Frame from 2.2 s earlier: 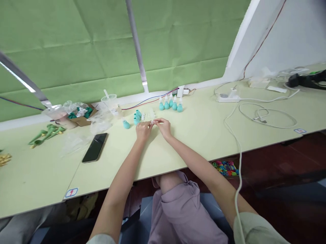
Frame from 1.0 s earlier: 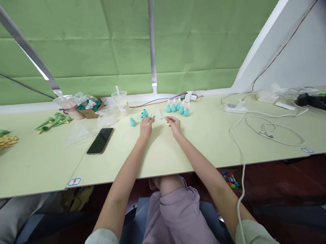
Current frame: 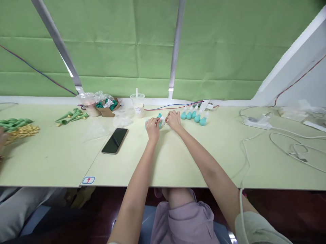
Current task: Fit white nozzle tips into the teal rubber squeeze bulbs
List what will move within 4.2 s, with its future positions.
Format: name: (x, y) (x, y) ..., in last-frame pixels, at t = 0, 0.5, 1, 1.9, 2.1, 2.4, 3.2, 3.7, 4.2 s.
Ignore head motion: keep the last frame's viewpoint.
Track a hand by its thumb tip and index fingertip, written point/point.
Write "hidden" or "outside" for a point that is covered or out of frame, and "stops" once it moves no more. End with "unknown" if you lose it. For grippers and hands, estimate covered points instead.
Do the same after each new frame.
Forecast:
left hand: (160, 119)/(161, 120) (163, 121)/(163, 122) (161, 120)/(161, 121) (158, 119)/(158, 120) (158, 119)/(158, 120) (158, 119)/(158, 120) (161, 121)/(161, 122) (148, 121)/(141, 116) (146, 120)/(145, 119)

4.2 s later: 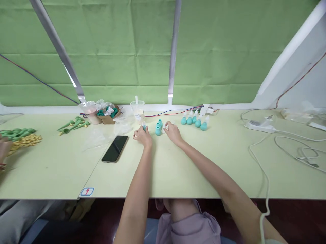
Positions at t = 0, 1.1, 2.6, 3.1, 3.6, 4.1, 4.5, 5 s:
teal rubber squeeze bulb: (145, 128) (176, 135) (153, 127) (152, 127) (169, 133) (174, 137) (176, 133) (147, 127)
left hand: (147, 127)/(145, 126) (176, 137)/(177, 133) (155, 124)/(152, 122) (155, 124)/(152, 122) (173, 133)/(171, 129) (176, 137)/(175, 135) (178, 133)/(176, 135) (148, 125)/(147, 124)
right hand: (165, 129)/(165, 126) (180, 134)/(179, 134) (170, 128)/(170, 127) (169, 126)/(168, 126) (173, 130)/(172, 128) (176, 134)/(176, 132) (183, 129)/(180, 127) (180, 132)/(181, 129)

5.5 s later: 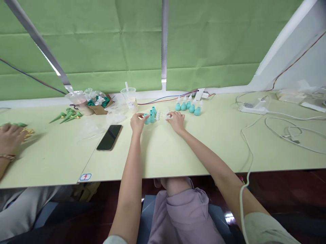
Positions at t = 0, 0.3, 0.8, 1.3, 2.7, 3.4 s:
teal rubber squeeze bulb: (197, 112) (197, 112) (197, 112) (197, 112) (193, 115) (190, 125)
white nozzle tip: hidden hidden hidden hidden (201, 107) (200, 122)
left hand: (147, 115)/(145, 115) (153, 121)/(150, 120) (152, 122)/(150, 121) (152, 120)/(148, 117) (115, 99)/(109, 86) (121, 134)/(109, 129)
right hand: (168, 118)/(167, 116) (167, 119)/(167, 116) (195, 104)/(198, 100) (199, 105)/(203, 101) (201, 108)/(200, 107) (200, 120)/(199, 118)

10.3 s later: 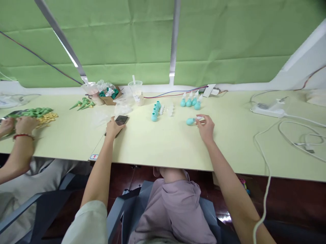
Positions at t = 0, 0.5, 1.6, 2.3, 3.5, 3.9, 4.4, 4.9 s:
teal rubber squeeze bulb: (191, 122) (190, 119) (148, 106) (151, 105) stops
white nozzle tip: (200, 119) (199, 118) (179, 114) (174, 114) (170, 119) stops
left hand: (125, 125)/(114, 117) (125, 123)/(113, 118) (151, 102)/(149, 101) (152, 101)/(150, 100) (169, 119)/(171, 121) (169, 119)/(171, 118) stops
right hand: (197, 119)/(197, 116) (195, 118)/(195, 116) (178, 114)/(180, 110) (173, 115)/(172, 115) stops

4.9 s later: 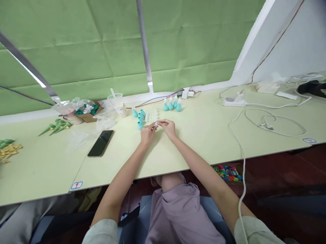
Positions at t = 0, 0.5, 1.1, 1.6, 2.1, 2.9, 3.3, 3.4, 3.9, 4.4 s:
white nozzle tip: (156, 124) (157, 124) (130, 115) (130, 118) stops
left hand: (156, 126)/(156, 123) (155, 126)/(156, 122) (128, 118)/(130, 115) (128, 119)/(130, 119) stops
right hand: (157, 122)/(157, 123) (160, 121)/(160, 122) (155, 130)/(153, 128) (150, 122)/(148, 122) (150, 118)/(149, 119) (150, 111)/(150, 113) (148, 115)/(148, 114) stops

